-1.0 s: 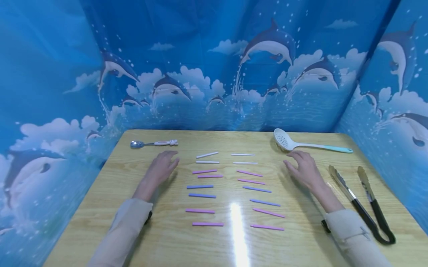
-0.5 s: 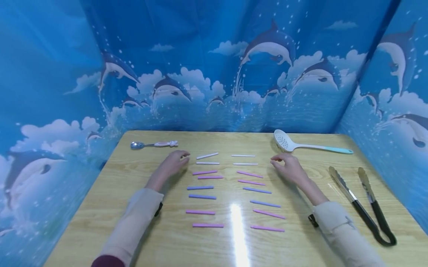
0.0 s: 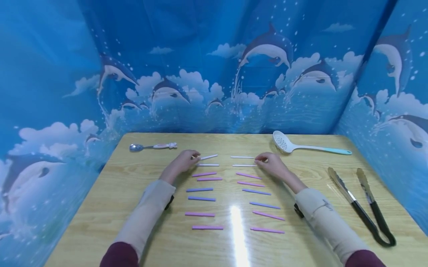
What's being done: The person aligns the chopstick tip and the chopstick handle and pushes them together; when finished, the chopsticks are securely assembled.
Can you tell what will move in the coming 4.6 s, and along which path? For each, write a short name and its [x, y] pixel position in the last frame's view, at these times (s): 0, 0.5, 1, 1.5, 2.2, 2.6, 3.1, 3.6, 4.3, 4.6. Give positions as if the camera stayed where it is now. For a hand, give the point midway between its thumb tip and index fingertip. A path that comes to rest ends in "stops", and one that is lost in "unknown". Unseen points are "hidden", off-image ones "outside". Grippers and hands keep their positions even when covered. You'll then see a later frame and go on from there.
white chopstick tip: [243, 157] [242, 157] [241, 158] [240, 159] [232, 157] [232, 156] [230, 158] [228, 159] [228, 153] [227, 152]
left hand: [200, 157] [203, 159] [204, 160] [204, 159] [205, 158] [206, 158] [207, 160] [208, 160] [208, 155] [207, 153]
right hand: [256, 161] [247, 157] [242, 158] [241, 159] [235, 158] [235, 158] [235, 159] [232, 159] [231, 154] [230, 153]

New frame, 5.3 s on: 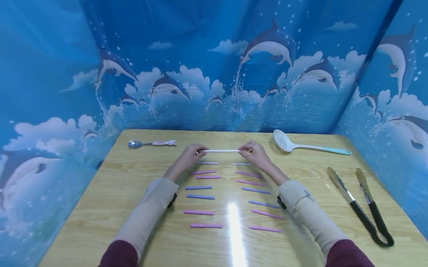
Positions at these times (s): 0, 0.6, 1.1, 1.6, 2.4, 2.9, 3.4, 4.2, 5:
white chopstick handle: [207, 163] [207, 163] [207, 163] [207, 163] [208, 164] [208, 164] [213, 162] stops
white chopstick tip: [243, 164] [243, 164] [243, 164] [243, 164] [245, 164] [244, 165] [235, 163] stops
left hand: [207, 152] [208, 156] [209, 156] [208, 156] [203, 163] [203, 164] [208, 163] [210, 162] [210, 160]
right hand: [239, 152] [238, 156] [238, 157] [239, 157] [246, 164] [246, 165] [240, 163] [239, 163] [237, 162]

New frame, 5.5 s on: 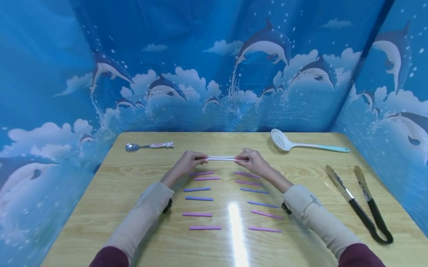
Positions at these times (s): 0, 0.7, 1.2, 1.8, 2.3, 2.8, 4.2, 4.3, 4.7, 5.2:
left hand: [207, 160] [207, 158] [205, 159] [204, 164] [204, 164] [203, 163] [201, 162] [200, 162] [195, 169] [198, 173]
right hand: [234, 162] [235, 158] [240, 159] [240, 162] [239, 162] [238, 162] [241, 160] [242, 161] [248, 170] [246, 176]

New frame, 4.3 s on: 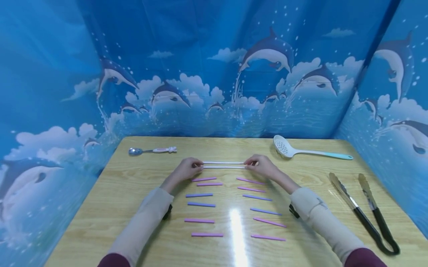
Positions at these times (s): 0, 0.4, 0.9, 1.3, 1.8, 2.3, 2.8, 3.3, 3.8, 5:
pink chopstick handle: [205, 179] [205, 179] [205, 179] [206, 178] [206, 178] [210, 176] [215, 175] stops
pink chopstick tip: [249, 181] [249, 181] [248, 180] [247, 180] [247, 180] [243, 179] [237, 177] stops
left hand: [203, 167] [198, 174] [201, 178] [201, 179] [201, 179] [205, 178] [210, 177] [211, 176] [210, 176] [214, 176]
right hand: [245, 166] [251, 175] [249, 181] [249, 182] [250, 182] [246, 179] [240, 179] stops

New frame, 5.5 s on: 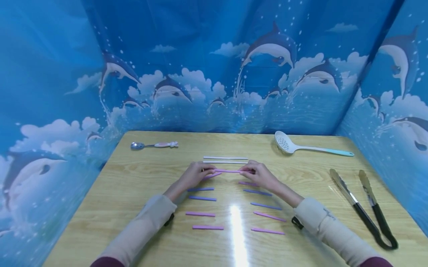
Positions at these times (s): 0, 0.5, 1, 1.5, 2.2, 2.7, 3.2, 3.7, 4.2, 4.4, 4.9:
left hand: [215, 171] [214, 170] [214, 167] [211, 166] [209, 167] [209, 168] [209, 169] [210, 169] [210, 169] [209, 169] [206, 171]
right hand: [240, 174] [239, 172] [238, 170] [236, 169] [241, 167] [238, 168] [241, 169] [242, 170] [241, 170] [242, 169] [250, 172]

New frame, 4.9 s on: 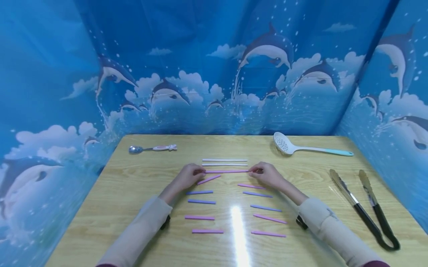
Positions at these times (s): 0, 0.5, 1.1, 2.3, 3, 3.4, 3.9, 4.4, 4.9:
pink chopstick handle: [209, 179] [210, 179] [210, 181] [215, 180] stops
pink chopstick tip: [251, 186] [250, 186] [249, 186] [238, 181] [236, 179] stops
left hand: [205, 174] [206, 182] [205, 182] [209, 180] stops
right hand: [249, 173] [252, 186] [251, 188] [241, 183] [241, 180] stops

